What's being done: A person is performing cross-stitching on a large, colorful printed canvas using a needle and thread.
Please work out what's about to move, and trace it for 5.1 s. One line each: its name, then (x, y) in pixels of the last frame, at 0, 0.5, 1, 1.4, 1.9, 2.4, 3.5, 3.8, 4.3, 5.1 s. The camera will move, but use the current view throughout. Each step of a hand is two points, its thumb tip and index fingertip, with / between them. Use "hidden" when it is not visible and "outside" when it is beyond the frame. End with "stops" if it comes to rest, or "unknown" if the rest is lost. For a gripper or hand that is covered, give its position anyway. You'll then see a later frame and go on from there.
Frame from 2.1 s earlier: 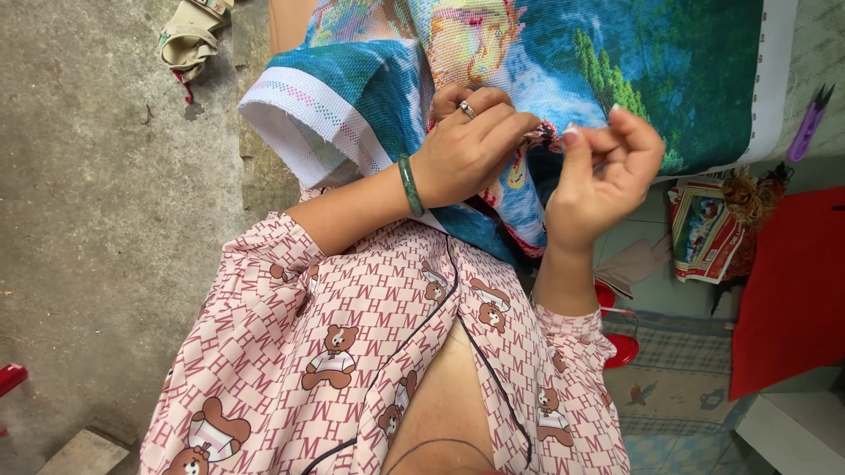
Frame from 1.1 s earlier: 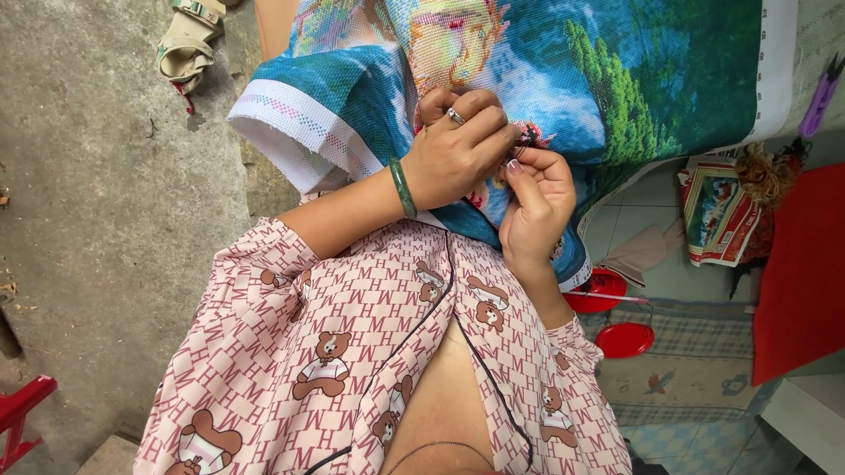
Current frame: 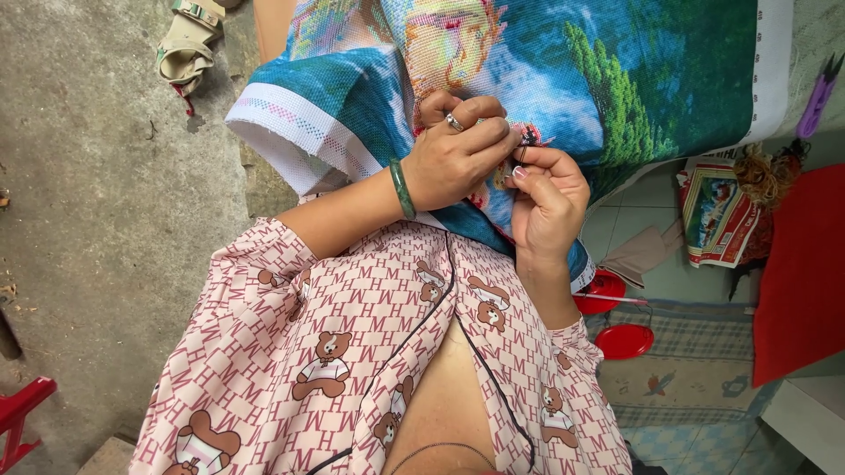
sewing needle with dark thread: (518, 158) (522, 163) (523, 165) (523, 167) (523, 167) (521, 167) (546, 139) (550, 153) (527, 173) (526, 179)
left hand: (506, 148)/(513, 140) (494, 144)/(509, 146) (505, 154)/(516, 151) (502, 144)/(517, 145) (509, 157)/(523, 150) (505, 137)/(513, 153) (514, 141)/(513, 140) (518, 150)/(520, 136) (518, 163)/(521, 155) (508, 170)/(527, 156)
right hand: (517, 173)/(522, 152) (524, 181)/(527, 161) (524, 180)/(525, 161) (526, 183)/(527, 162) (526, 183)/(527, 162) (521, 181)/(525, 163) (555, 132)/(568, 123) (555, 162)/(568, 151) (523, 183)/(530, 169) (524, 194)/(529, 173)

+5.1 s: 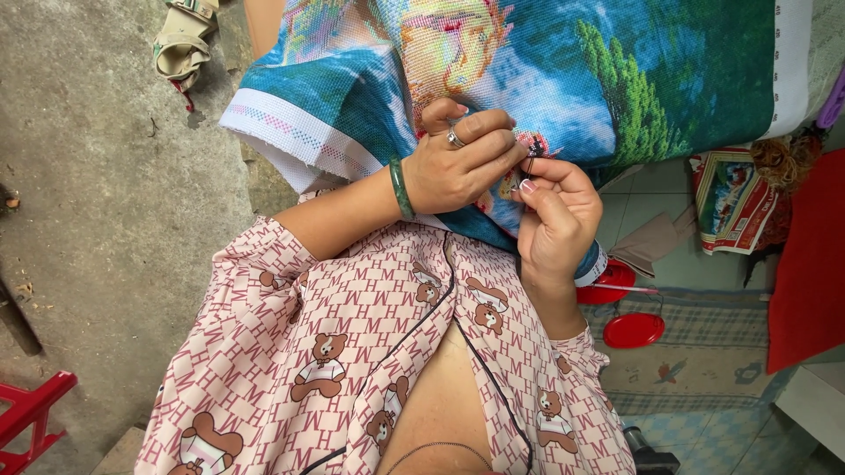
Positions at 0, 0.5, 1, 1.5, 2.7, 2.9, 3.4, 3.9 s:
left hand: (506, 164)/(526, 147) (504, 151)/(527, 150) (510, 167)/(524, 157) (513, 169)/(520, 158) (519, 167)/(519, 154) (516, 158)/(517, 152) (508, 164)/(514, 162) (515, 166)/(521, 160)

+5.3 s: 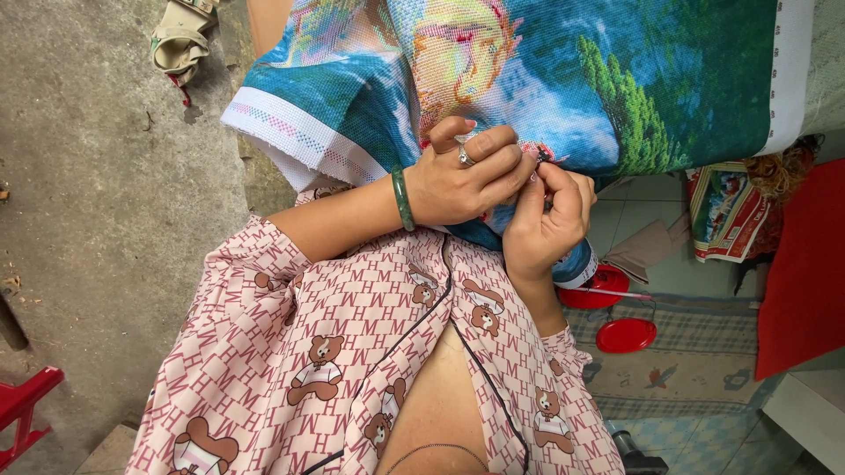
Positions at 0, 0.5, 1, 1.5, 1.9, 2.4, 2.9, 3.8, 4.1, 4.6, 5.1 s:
colorful printed cross-stitch canvas: (541, 98) (539, 99) (539, 99) (537, 97) (531, 98) (532, 98) (532, 97) (528, 94) stops
sewing needle with dark thread: (537, 166) (535, 169) (532, 170) (529, 169) (528, 171) (533, 169) (530, 168) (515, 162) (541, 145) (561, 148) (540, 150)
left hand: (520, 171)/(530, 164) (517, 171)/(524, 168) (521, 170)/(529, 170) (514, 167)/(517, 168) (507, 154)/(517, 162) (512, 163)/(519, 162) (509, 166)/(520, 160) (496, 182)/(510, 174) (492, 178)/(514, 174) (497, 173)/(510, 172) (500, 169)/(515, 169)
right hand: (538, 169)/(537, 168) (533, 174)/(534, 171) (533, 176)/(532, 172) (531, 175)/(531, 173) (531, 177)/(530, 170) (536, 167)/(538, 168) (533, 162)/(533, 168) (522, 156)/(526, 153) (555, 124)/(549, 148) (589, 148)/(575, 117) (554, 130)/(554, 136)

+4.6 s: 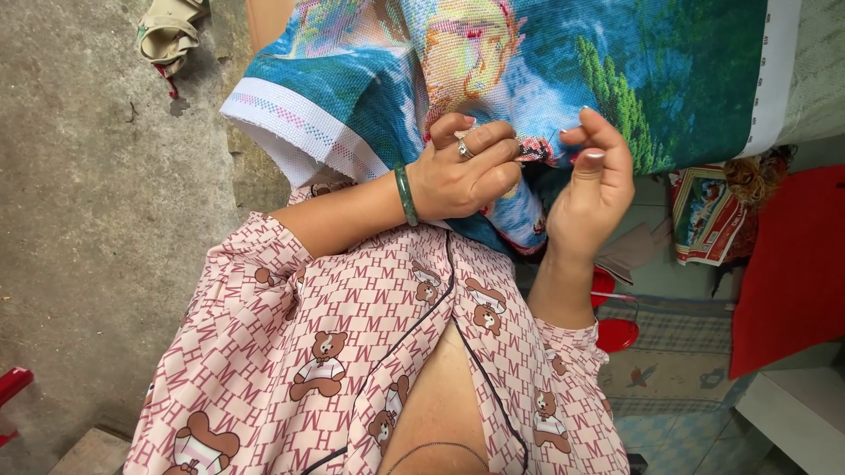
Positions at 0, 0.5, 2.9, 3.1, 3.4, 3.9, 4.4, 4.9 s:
colorful printed cross-stitch canvas: (535, 95) (534, 94) hidden (495, 57) (516, 60) (529, 57) stops
sewing needle with dark thread: (568, 149) (547, 150) hidden hidden (491, 104) (509, 99) (521, 99) (556, 78)
right hand: (596, 149)/(581, 119) (562, 131)/(561, 138) outside (544, 43)/(543, 36) (504, 104)/(499, 110) (516, 98)/(516, 107) (531, 100)/(532, 100) (573, 74)/(574, 74)

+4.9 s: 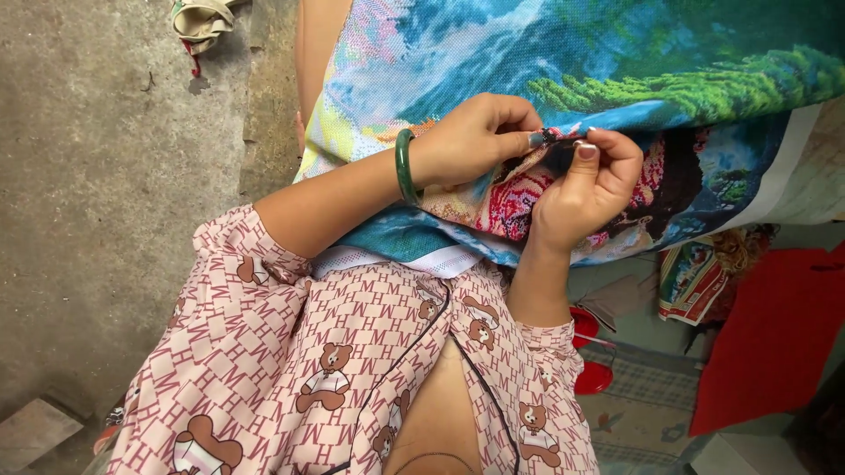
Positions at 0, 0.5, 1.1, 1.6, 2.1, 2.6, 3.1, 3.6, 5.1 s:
sewing needle with dark thread: (578, 139) (590, 142) (562, 154) (558, 149) (556, 143) (557, 140) (557, 139) (556, 143) (559, 154)
left hand: (533, 142)/(539, 147) (577, 124)/(550, 131) (580, 122)/(565, 129) (566, 113)/(560, 127) (566, 118)/(554, 125) (568, 120)/(557, 125) (561, 114)/(552, 119) (555, 120)/(558, 119) (550, 143)/(549, 89)
right hand: (595, 138)/(596, 139) (601, 148)/(608, 139) (564, 168)/(572, 154) (557, 166)/(566, 149) (567, 160)/(562, 146) (583, 160)/(563, 142) (566, 162)/(564, 143) (564, 165)/(564, 145) (567, 169)/(565, 159)

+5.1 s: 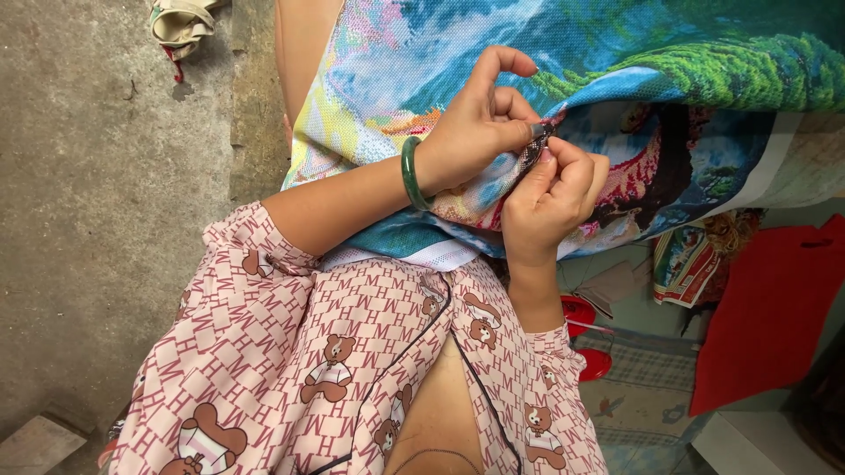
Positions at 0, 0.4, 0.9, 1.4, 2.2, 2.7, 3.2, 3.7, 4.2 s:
sewing needle with dark thread: (547, 141) (548, 148) (547, 151) (549, 149) (537, 149) (588, 139) (553, 120) (545, 110) (685, 87)
left hand: (537, 131)/(533, 77) (541, 135)/(541, 74) (541, 138)/(539, 74) (540, 138)/(544, 77) (526, 138)/(522, 86) (542, 132)/(536, 65) (542, 122)/(547, 63) (531, 126)/(536, 60) (512, 125)/(513, 61)
right hand: (555, 155)/(552, 145) (556, 163)/(554, 151) (554, 166)/(551, 152) (556, 162)/(554, 152) (545, 162)/(545, 154) (592, 147)/(593, 121) (560, 118)/(563, 120) (576, 94)/(569, 100) (710, 76)/(709, 85)

